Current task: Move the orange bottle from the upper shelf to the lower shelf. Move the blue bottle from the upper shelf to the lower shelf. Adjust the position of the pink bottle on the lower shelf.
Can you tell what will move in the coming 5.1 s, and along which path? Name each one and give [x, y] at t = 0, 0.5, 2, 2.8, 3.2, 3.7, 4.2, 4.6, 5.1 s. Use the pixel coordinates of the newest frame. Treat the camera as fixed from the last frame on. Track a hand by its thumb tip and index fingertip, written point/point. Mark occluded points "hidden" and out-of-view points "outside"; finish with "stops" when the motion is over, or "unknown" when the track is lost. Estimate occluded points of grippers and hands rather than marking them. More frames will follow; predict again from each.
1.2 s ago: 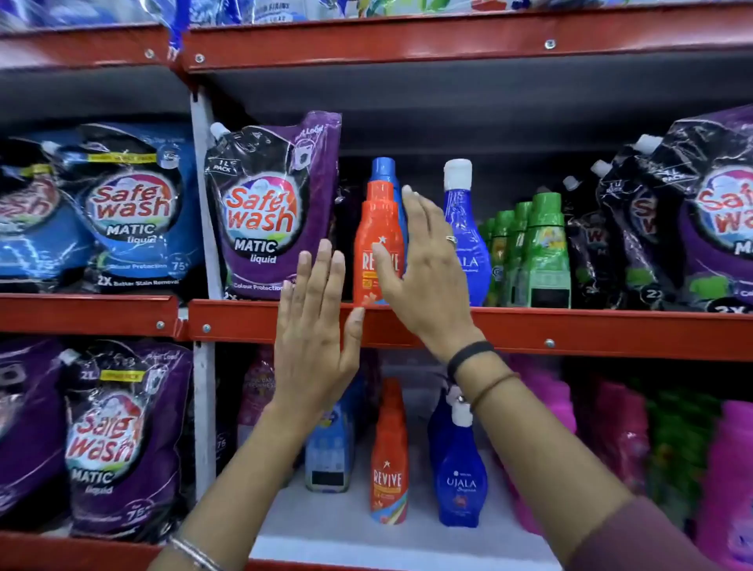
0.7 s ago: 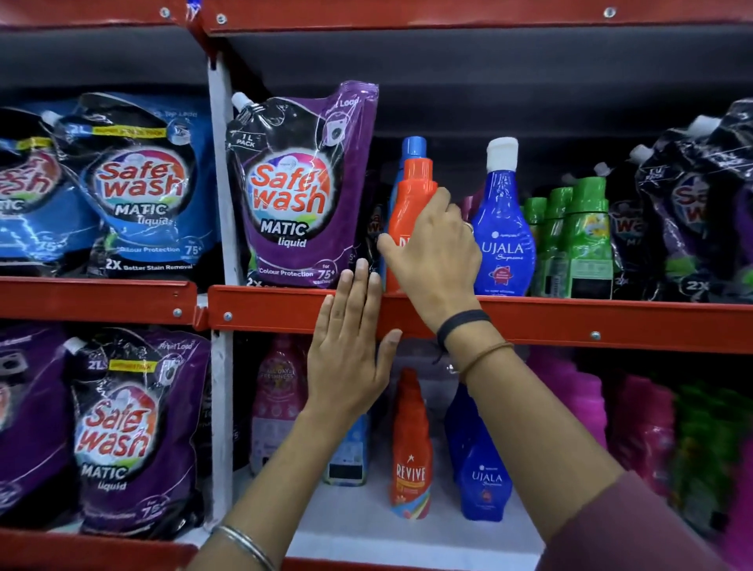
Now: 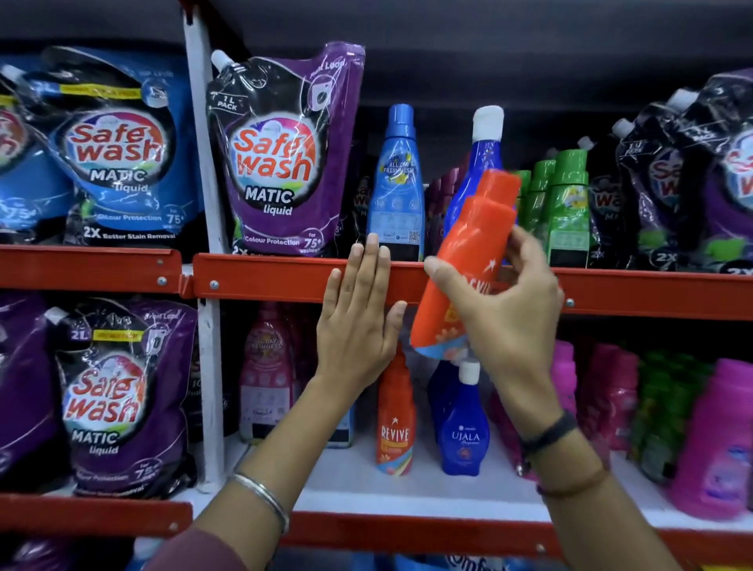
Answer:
orange Revive bottle: [467, 264] [413, 423] [399, 450] stops
blue Ujala bottle with white cap: [480, 177] [480, 177] [481, 193] [570, 262] [502, 418] [474, 438] stops
pink Vanish bottle: [718, 440] [718, 440] [718, 440] [718, 440] [718, 440] [718, 440] [718, 440] [718, 440] [734, 438]
left hand: [397, 294]/[377, 245] [398, 293]/[376, 246] [395, 292]/[374, 245] [397, 291]/[374, 245] [397, 293]/[375, 246] [398, 294]/[373, 250] [401, 293]/[379, 247] [498, 286]/[467, 238] [487, 286]/[467, 238]
right hand: [428, 257]/[493, 218] [382, 427]/[427, 394] [437, 227]/[517, 187] [503, 294]/[594, 262] [462, 444]/[522, 411] [446, 465]/[494, 431] [485, 451]/[532, 441] [665, 430]/[728, 422] [698, 436]/[748, 431]

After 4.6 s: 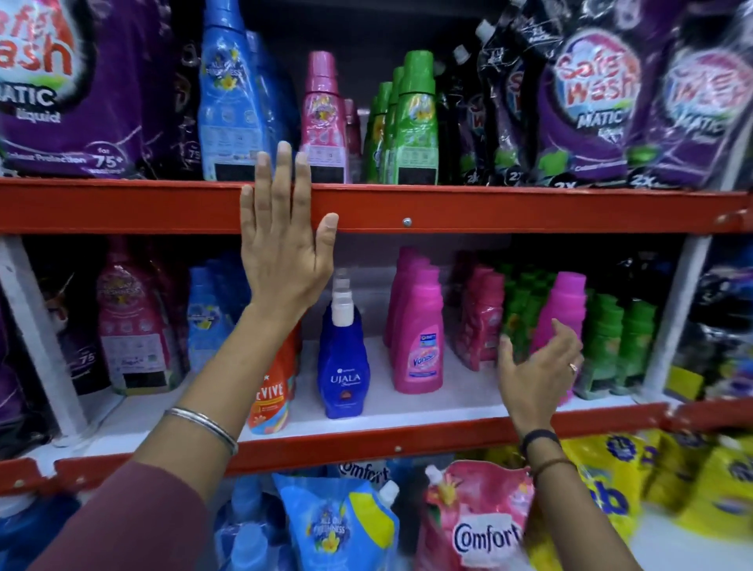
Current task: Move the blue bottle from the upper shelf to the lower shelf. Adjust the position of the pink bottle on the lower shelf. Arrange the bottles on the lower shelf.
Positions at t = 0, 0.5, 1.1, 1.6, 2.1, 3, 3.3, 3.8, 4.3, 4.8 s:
pink Vanish bottle: [560, 327] [559, 338] [461, 336] [427, 345] [424, 346] [432, 346] stops
left hand: [328, 205]/[293, 152] [322, 207]/[292, 152] [322, 211]/[295, 156] [322, 211]/[293, 156] [331, 232]/[305, 179] [408, 366]/[410, 341] [406, 366]/[410, 344] [352, 386]/[356, 354] [317, 365]/[332, 346] [312, 371]/[331, 349]
right hand: [506, 338]/[554, 325] [538, 340]/[576, 332] [436, 338]/[480, 319] [405, 341]/[453, 323] [431, 336]/[449, 343] [482, 355]/[452, 353] [488, 355]/[457, 353] [466, 372]/[424, 357] [390, 357]/[363, 353] [394, 364]/[366, 360]

